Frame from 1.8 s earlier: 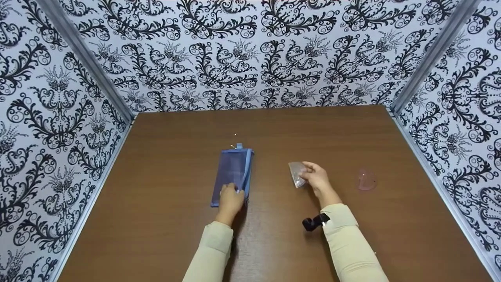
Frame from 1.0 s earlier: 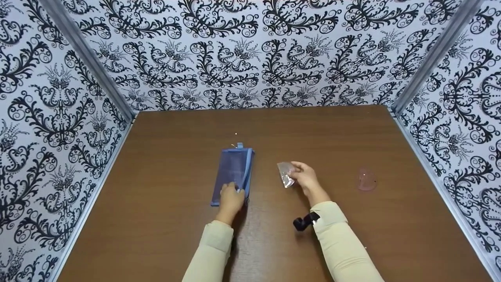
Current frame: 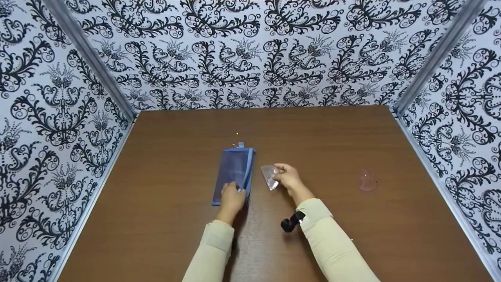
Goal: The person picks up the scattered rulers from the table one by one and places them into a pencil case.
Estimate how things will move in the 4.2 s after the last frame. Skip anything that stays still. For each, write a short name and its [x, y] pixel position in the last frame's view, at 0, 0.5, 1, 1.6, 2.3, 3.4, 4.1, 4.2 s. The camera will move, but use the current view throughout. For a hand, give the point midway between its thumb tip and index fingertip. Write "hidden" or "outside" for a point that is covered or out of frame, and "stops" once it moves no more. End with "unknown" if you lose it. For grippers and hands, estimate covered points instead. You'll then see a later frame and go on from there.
clear triangular set square: [270, 176] [264, 178] [259, 181] [257, 183] [253, 185] [250, 184] [246, 182] [245, 181]
right hand: [275, 174] [267, 176] [262, 177] [258, 178] [254, 179] [255, 179] [251, 179] [251, 180]

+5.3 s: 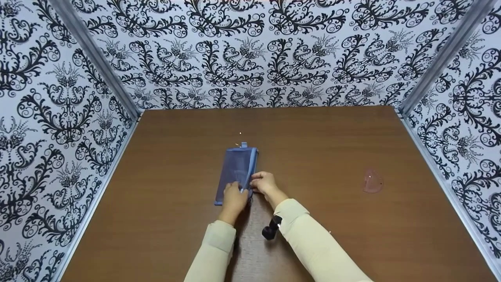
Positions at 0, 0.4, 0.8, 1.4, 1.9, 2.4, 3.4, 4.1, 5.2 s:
right hand: [252, 183] [252, 181] [251, 181] [254, 180] [258, 178] [263, 175] [273, 169] [285, 166] [305, 164]

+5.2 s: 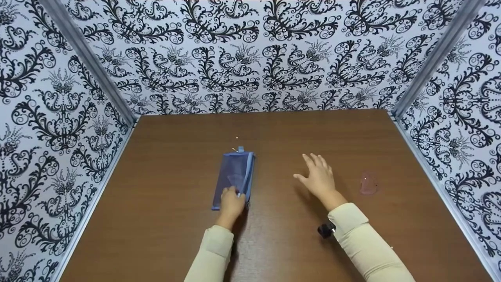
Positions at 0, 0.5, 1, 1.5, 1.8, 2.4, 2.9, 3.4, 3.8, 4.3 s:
right hand: [301, 167] [317, 165] [333, 166] [347, 169] [355, 171] [367, 173] [370, 175] [374, 178] stops

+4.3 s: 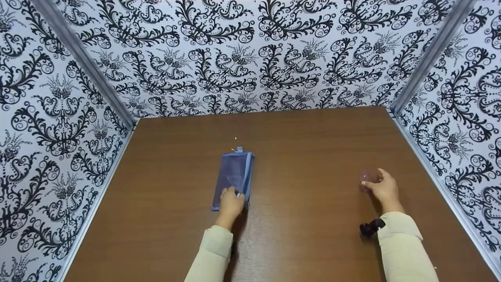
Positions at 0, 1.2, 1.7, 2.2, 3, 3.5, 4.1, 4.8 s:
pink transparent protractor: [368, 180] [366, 179] [368, 179] [367, 179] [366, 180] [364, 179] [355, 176] [343, 172]
right hand: [374, 178] [372, 179] [376, 179] [373, 180] [373, 181] [370, 177] [362, 174] [350, 172]

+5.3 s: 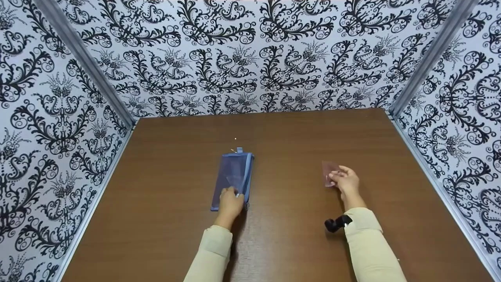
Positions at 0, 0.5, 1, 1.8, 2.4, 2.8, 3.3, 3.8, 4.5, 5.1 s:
pink transparent protractor: [330, 173] [318, 174] [307, 174] [293, 175] [285, 177] [278, 179] [269, 180] [262, 181] [256, 185] [252, 187]
right hand: [337, 172] [324, 173] [313, 174] [299, 175] [290, 176] [282, 178] [274, 179] [265, 179] [258, 182] [254, 183]

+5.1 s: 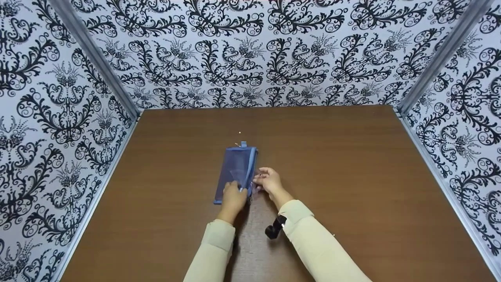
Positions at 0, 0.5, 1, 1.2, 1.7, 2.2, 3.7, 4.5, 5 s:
pink transparent protractor: [255, 182] [254, 183] [252, 182] [250, 183] [248, 181] [245, 180] [237, 176] stops

